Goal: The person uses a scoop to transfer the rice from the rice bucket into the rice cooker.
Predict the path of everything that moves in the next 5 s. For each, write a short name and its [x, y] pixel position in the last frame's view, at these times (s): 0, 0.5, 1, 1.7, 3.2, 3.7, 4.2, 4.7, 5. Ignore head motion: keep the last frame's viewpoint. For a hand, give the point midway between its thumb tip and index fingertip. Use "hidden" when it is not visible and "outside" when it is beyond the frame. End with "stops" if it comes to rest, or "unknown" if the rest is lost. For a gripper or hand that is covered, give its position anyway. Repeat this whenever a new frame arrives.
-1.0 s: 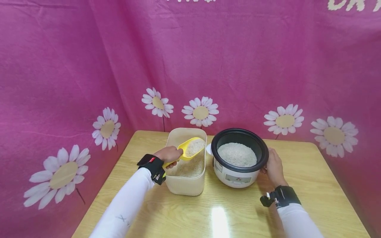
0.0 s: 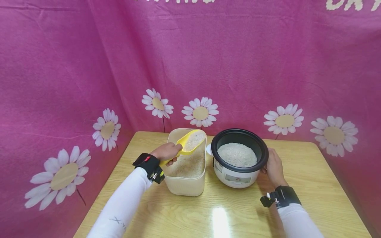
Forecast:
yellow plastic scoop: [188, 143] [202, 140] [218, 139] [229, 143] [230, 135] [230, 133] [220, 129] [199, 127] [188, 131]
left hand: [183, 152] [195, 149] [208, 149] [219, 151] [221, 143] [221, 139] [211, 136] [191, 136] [180, 139]

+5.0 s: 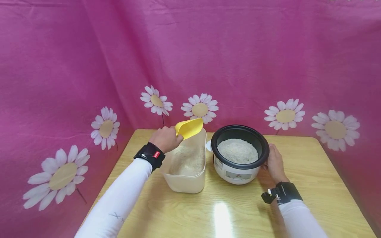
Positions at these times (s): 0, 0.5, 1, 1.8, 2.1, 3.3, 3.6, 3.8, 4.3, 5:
yellow plastic scoop: [187, 129] [182, 140] [183, 144] [183, 146] [184, 154] [181, 163] [183, 164] [185, 165] stops
left hand: [179, 137] [175, 146] [177, 149] [178, 151] [178, 154] [178, 164] [180, 165] [181, 164] [182, 166] [183, 168]

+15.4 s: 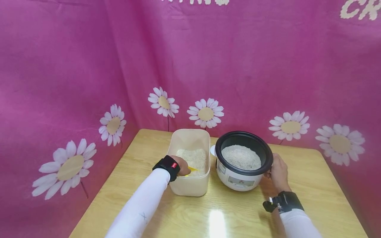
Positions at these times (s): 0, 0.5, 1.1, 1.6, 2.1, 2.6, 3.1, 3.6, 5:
yellow plastic scoop: [190, 170] [189, 168] [189, 167] [189, 165] [188, 160] [185, 157] [186, 149] [205, 141] [234, 143]
left hand: [187, 171] [188, 168] [188, 165] [185, 161] [181, 158] [175, 158] [177, 153] [194, 147] [222, 145]

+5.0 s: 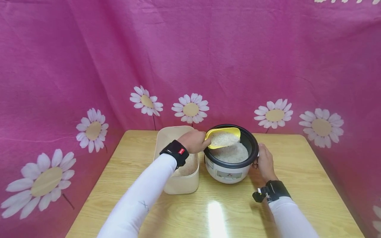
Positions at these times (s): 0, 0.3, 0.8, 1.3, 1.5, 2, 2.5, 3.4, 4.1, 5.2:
yellow plastic scoop: [219, 138] [220, 137] [221, 134] [223, 128] [223, 126] [213, 121] [182, 116] [176, 139] [182, 148] [183, 157]
left hand: [208, 141] [209, 139] [210, 137] [212, 132] [211, 131] [202, 127] [175, 125] [171, 144] [177, 150] [179, 158]

